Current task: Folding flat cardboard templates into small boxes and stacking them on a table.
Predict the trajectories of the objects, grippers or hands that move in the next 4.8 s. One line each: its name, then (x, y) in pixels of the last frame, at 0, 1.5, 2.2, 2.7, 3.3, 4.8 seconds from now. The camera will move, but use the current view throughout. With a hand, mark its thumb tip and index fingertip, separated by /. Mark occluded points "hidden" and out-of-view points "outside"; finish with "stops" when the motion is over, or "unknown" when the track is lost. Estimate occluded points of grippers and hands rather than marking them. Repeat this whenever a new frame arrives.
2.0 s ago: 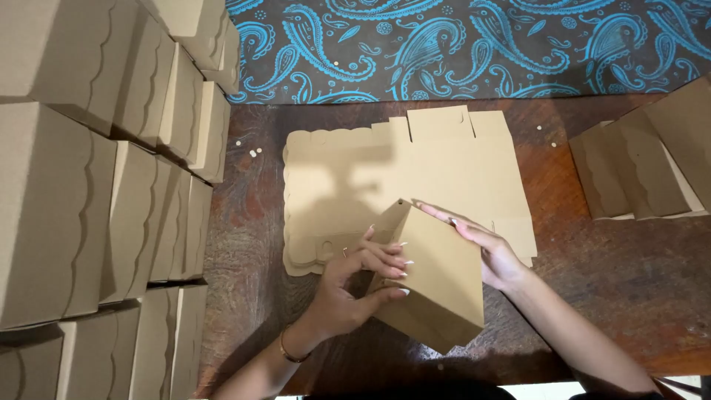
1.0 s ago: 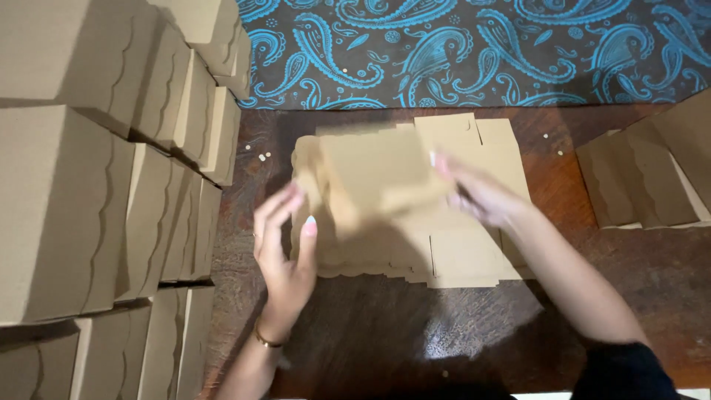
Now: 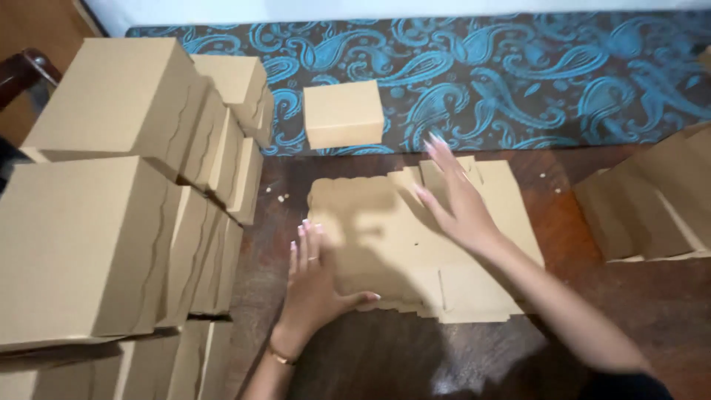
scalloped cardboard box template: (422, 236) (433, 232) (443, 227) (441, 242) (439, 240) (472, 223)
left hand: (380, 305)/(323, 230) (337, 253)/(367, 235) (325, 241)/(302, 205) (351, 249)/(334, 215) (322, 237)/(300, 207) (327, 248)/(335, 233)
right hand: (416, 189)/(426, 145) (505, 236)/(520, 205) (542, 215)/(554, 204) (542, 216)/(554, 201) (549, 219)/(559, 207) (522, 331)/(512, 303)

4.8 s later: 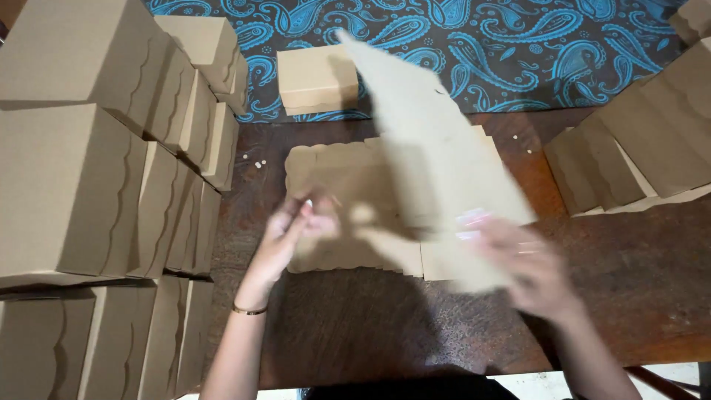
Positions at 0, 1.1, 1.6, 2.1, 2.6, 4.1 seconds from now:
scalloped cardboard box template: (435, 161) (416, 151) (410, 143) (407, 148) (399, 158) (383, 179)
left hand: (308, 207)/(317, 195) (357, 223)/(332, 193) (386, 241)/(343, 200) (393, 248)/(349, 202) (407, 276)/(379, 222) (427, 291)/(401, 224)
right hand: (494, 280)/(485, 255) (440, 234)/(484, 170) (464, 218)/(513, 178) (436, 228)/(440, 191) (408, 265)/(417, 220) (462, 219)/(483, 172)

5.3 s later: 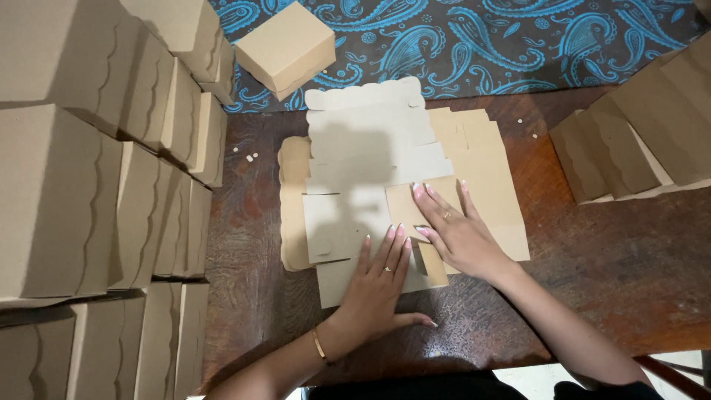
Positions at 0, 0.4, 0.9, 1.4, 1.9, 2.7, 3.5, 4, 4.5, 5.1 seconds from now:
scalloped cardboard box template: (371, 187) (378, 202) (397, 214) (398, 215) (399, 219) (403, 226) stops
left hand: (434, 326)/(408, 240) (413, 290)/(402, 237) (425, 308)/(420, 251) (426, 312)/(425, 256) (428, 315)/(423, 257) (428, 324)/(427, 266) (427, 324)/(427, 267) (428, 324)/(426, 266) (428, 324)/(426, 267) (428, 329)/(429, 272)
right hand: (421, 232)/(414, 192) (418, 252)/(423, 198) (428, 235)/(457, 178) (414, 257)/(427, 194) (456, 207)/(483, 157) (470, 208)/(466, 159) (459, 179)/(445, 148) (426, 200)/(442, 149) (433, 183)/(477, 137) (438, 197)/(459, 135)

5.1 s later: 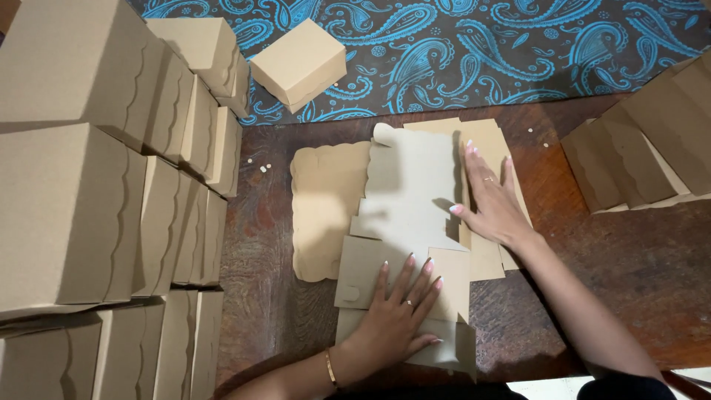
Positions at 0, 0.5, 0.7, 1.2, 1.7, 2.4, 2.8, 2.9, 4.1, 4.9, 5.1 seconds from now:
scalloped cardboard box template: (412, 240) (412, 240) (412, 239) (412, 242) (418, 242) (416, 246) (416, 247) (416, 247) (430, 251) stops
left hand: (440, 340)/(441, 283) (439, 341)/(441, 283) (441, 341)/(441, 283) (429, 331)/(426, 272) (376, 233)/(345, 196) (417, 171)/(397, 143) (415, 179)/(392, 145) (408, 177)/(381, 142) (420, 188)/(411, 162) (415, 194)/(412, 162) (415, 194)/(412, 162)
right hand: (449, 208)/(469, 146) (445, 191)/(459, 152) (443, 192)/(459, 150) (447, 193)/(462, 149) (476, 181)/(481, 142) (470, 183)/(467, 149) (470, 183)/(467, 149) (470, 183)/(467, 149) (466, 184)/(462, 152) stops

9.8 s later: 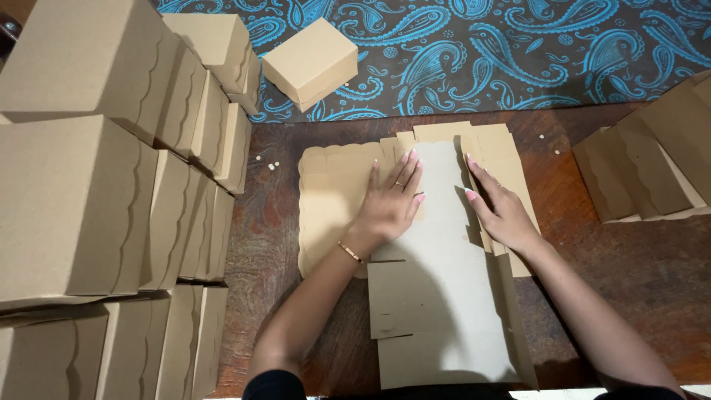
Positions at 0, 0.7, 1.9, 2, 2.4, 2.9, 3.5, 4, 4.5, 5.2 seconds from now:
scalloped cardboard box template: (437, 257) (437, 256) (437, 256) (437, 257) (439, 258) (432, 240) (441, 243) (433, 213) stops
left hand: (422, 197)/(420, 166) (422, 197)/(420, 165) (422, 197)/(420, 165) (422, 197)/(420, 166) (425, 194)/(416, 157) (396, 159)/(398, 133) (379, 226)/(366, 234) (406, 189)/(401, 197) (412, 212)/(411, 193) (399, 208)/(379, 189)
right hand: (467, 192)/(466, 159) (466, 192)/(465, 159) (466, 193)/(465, 160) (466, 193)/(465, 159) (469, 188)/(484, 151) (500, 173)/(496, 196) (493, 210)/(513, 240) (495, 187)/(490, 214) (477, 199)/(475, 206) (488, 214)/(488, 204)

